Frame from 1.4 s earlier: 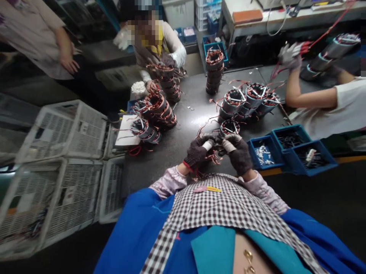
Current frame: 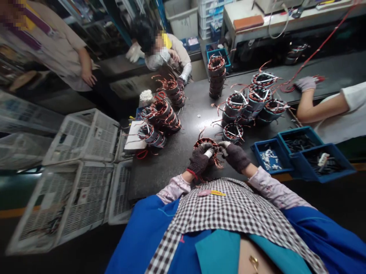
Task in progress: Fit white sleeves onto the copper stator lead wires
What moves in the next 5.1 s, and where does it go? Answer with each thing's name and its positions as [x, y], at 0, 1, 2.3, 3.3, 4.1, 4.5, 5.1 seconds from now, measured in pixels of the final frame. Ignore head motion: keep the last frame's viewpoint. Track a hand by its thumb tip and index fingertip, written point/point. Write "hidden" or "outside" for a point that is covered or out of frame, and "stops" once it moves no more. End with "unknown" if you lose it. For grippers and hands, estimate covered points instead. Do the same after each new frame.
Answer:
stack of copper-wound stators: [207, 154] [211, 160] stops
bunch of thin dark sleeves: [220, 148] [222, 151] [226, 154] [224, 157] [222, 160] [218, 156] [226, 156]
left hand: [214, 149]/[214, 147] [221, 149]/[217, 146] [219, 152]/[214, 143] [212, 148]/[206, 142] [214, 149]/[207, 144] [216, 152]/[211, 146] [216, 149]/[210, 144]
right hand: [220, 148]/[216, 147] [226, 153]/[224, 147] [228, 147]/[225, 140] [227, 161]/[228, 161] [225, 159]/[226, 159] [219, 156]/[217, 156] [229, 146]/[228, 148]

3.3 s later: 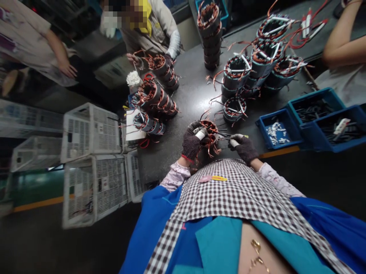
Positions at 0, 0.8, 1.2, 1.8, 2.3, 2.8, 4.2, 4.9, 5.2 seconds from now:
yellow-handled screwdriver: [237, 136] [237, 136] [237, 136] [236, 133] [233, 130] [226, 130] [232, 134] [236, 135] [236, 135]
left hand: [209, 129]/[203, 123] [212, 130]/[204, 125] [214, 133]/[208, 127] [214, 130]/[208, 125] [200, 127]/[194, 124] unknown
right hand: [228, 141]/[230, 140] [226, 139]/[227, 138] [219, 136]/[218, 136] [229, 124]/[229, 126] [229, 133]/[228, 129] [224, 134]/[224, 131] [235, 137]/[233, 137] [217, 137]/[217, 138] unknown

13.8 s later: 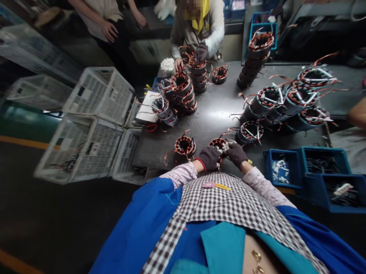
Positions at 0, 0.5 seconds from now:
bunch of thin dark sleeves: [226, 147] [232, 142]
right hand: [223, 149]/[221, 147] [229, 140]/[229, 144]

